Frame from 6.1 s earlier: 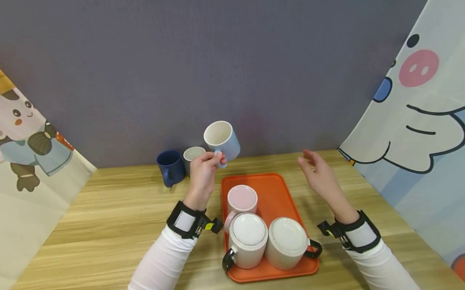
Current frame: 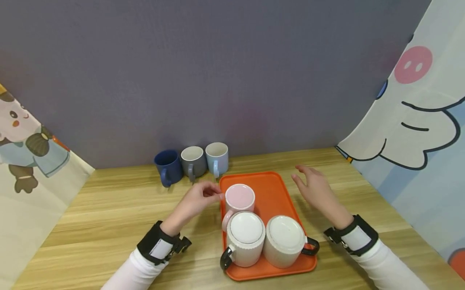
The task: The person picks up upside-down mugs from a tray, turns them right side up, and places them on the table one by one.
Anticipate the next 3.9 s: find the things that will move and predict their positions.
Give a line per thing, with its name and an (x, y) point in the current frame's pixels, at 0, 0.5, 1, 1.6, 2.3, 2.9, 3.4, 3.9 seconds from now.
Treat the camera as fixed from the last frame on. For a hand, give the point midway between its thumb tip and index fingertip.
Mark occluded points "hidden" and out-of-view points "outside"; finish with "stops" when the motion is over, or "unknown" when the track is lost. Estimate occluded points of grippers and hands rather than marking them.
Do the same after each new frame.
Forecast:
pink mug: (240, 201) (240, 201) (240, 201) (240, 199) (240, 198) (240, 196) (240, 183) (241, 164)

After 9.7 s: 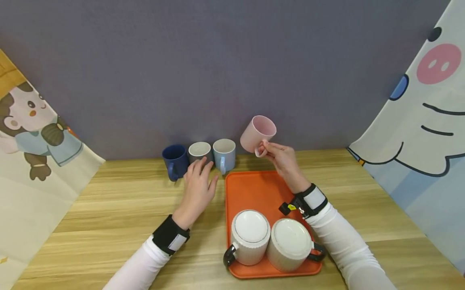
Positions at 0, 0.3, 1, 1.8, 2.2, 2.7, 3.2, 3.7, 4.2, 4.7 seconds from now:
pink mug: hidden (256, 137) (250, 146) (247, 151) stops

